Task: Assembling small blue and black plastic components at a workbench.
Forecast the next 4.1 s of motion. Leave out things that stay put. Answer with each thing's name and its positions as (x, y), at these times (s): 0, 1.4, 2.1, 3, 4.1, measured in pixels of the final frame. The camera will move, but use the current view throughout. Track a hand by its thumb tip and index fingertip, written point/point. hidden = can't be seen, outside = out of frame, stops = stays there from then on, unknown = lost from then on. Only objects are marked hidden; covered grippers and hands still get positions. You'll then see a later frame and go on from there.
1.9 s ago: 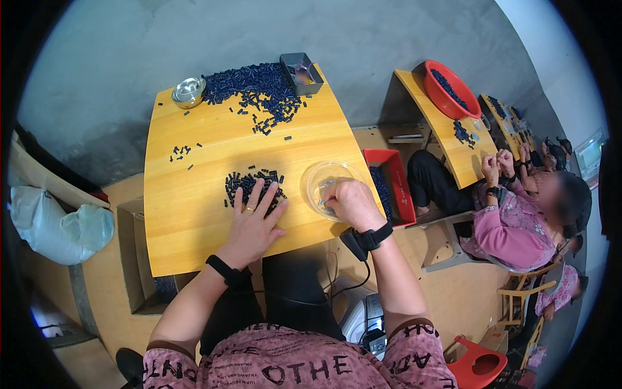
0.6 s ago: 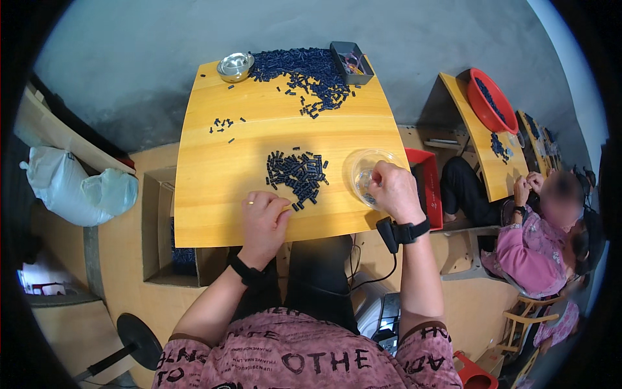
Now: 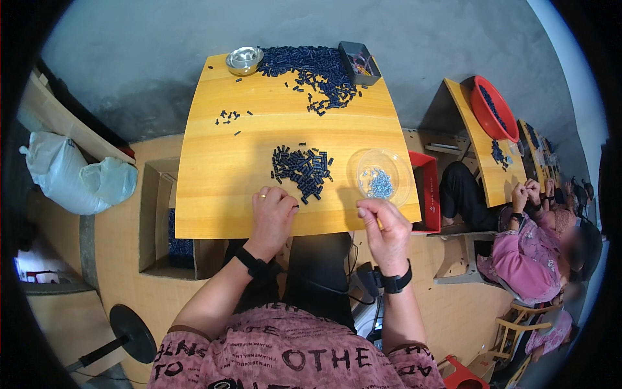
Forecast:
dark plastic tube: (296, 206) (291, 236) (290, 243) (294, 252) (270, 206)
left hand: (294, 209)/(295, 203) (279, 233)/(286, 233) (282, 238)/(287, 241) (283, 247)/(291, 249) (263, 203)/(267, 207)
right hand: (365, 210)/(364, 205) (298, 243)/(302, 235) (295, 246)/(297, 240) (301, 258)/(299, 252) (285, 198)/(285, 196)

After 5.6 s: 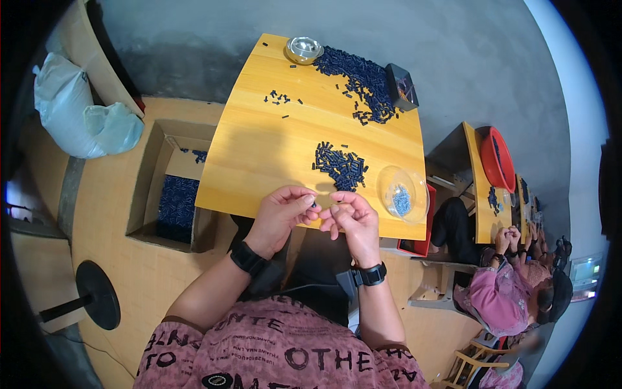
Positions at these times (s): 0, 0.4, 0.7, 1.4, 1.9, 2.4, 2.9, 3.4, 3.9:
dark plastic tube: (314, 205) (329, 216) (337, 223) (337, 227) (335, 227) (332, 228) (330, 223) (333, 224) (326, 214)
dark plastic plug: (337, 202) (348, 226) (345, 230) (341, 232) (339, 232) (335, 232) (333, 228) (335, 229) (328, 218)
left hand: (306, 195)/(311, 193) (320, 208)/(326, 208) (328, 215)/(333, 214) (330, 218)/(335, 218) (328, 219)/(333, 217) (328, 224)/(331, 219) (325, 224)/(333, 218) (327, 224)/(333, 219) (321, 215)/(326, 210)
right hand: (334, 206)/(332, 203) (353, 231)/(352, 224) (346, 239)/(349, 229) (341, 238)/(346, 232) (343, 237)/(344, 232) (334, 238)/(340, 234) (332, 234)/(340, 230) (334, 233)/(339, 231) (328, 223)/(330, 219)

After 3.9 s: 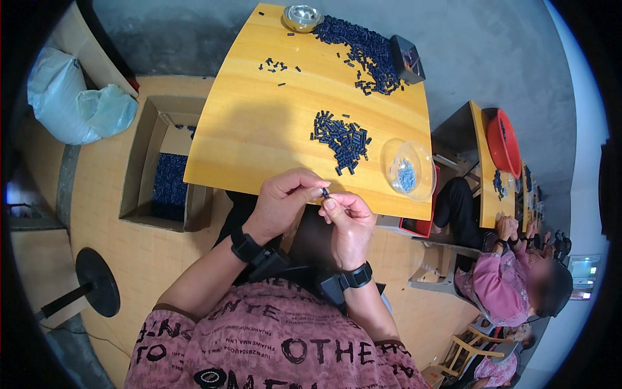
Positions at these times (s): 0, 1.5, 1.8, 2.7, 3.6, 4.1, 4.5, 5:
left hand: (319, 193)/(324, 188) (313, 155)/(313, 149) (310, 157)/(305, 158) (234, 143)/(235, 141) (273, 166)/(279, 159) (283, 153)/(286, 150) (305, 139)/(306, 133) (316, 147)/(318, 143)
right hand: (327, 202)/(329, 198) (311, 156)/(316, 157) (313, 158)/(317, 156) (319, 154)/(317, 150) (409, 175)/(410, 171) (399, 169)/(400, 171) stops

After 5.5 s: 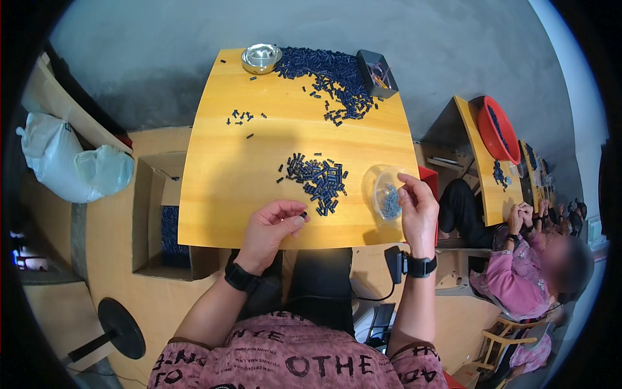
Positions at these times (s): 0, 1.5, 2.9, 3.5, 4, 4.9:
dark plastic tube: (303, 215) (303, 247) (289, 225) (259, 212) (257, 208) (301, 247)
dark plastic plug: (318, 154) (318, 154) (318, 154) (304, 143) (310, 151) (308, 251)
left hand: (299, 217)/(300, 210) (296, 248)/(295, 244) (286, 229)/(284, 224) (255, 214)/(253, 207) (250, 211)/(253, 202) (293, 248)/(296, 238)
right hand: (404, 193)/(402, 182) (306, 254)/(308, 243) (295, 230)/(294, 228) (311, 145)/(302, 137) (311, 154)/(312, 150) (311, 264)/(312, 256)

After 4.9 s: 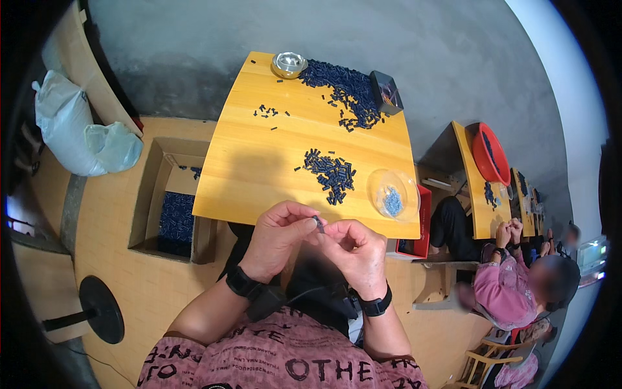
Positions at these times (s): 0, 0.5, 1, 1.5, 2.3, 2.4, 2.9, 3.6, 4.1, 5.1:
dark plastic tube: (317, 221) (320, 223) (318, 224) (314, 225) (310, 226) (307, 223) (292, 192) hidden hidden hidden
dark plastic plug: (321, 229) (317, 227) (304, 221) (300, 224) (284, 217) (284, 215) hidden hidden hidden hidden
left hand: (310, 221)/(313, 212) (315, 226)/(318, 218) (313, 227)/(315, 220) (307, 228)/(310, 222) (304, 227)/(306, 220) (302, 225)/(305, 217) (292, 196)/(292, 189) (291, 187)/(291, 182) (289, 188)/(293, 179) (297, 187)/(297, 175)
right hand: (325, 237)/(326, 230) (330, 239)/(334, 235) (329, 238)/(335, 236) (319, 237)/(325, 235) (313, 235)/(318, 231) (310, 233)/(315, 231) (297, 198)/(301, 199) (293, 186)/(296, 187) (291, 187)/(296, 188) (302, 182)/(298, 186)

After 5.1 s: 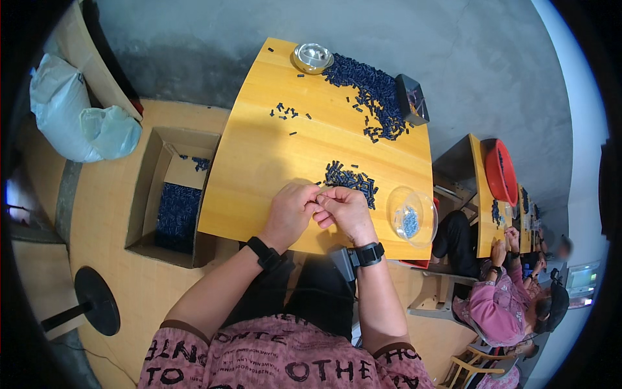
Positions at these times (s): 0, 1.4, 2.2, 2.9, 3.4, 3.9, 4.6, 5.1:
dark plastic tube: (319, 183) (319, 183) (319, 183) (319, 183) (319, 183) (320, 164) hidden hidden
left hand: (315, 202)/(316, 190) (326, 214)/(330, 208) (324, 219)/(330, 211) (182, 187)/(185, 177) (289, 196)/(297, 184) (306, 163)/(311, 159) (320, 178)/(328, 172) (318, 177)/(321, 167)
right hand: (320, 197)/(316, 200) (330, 209)/(328, 210) (329, 208)/(329, 212) (362, 210)/(363, 209) (407, 220)/(407, 218) (409, 219)/(408, 215) (398, 219)/(399, 219) (410, 219)/(412, 217)

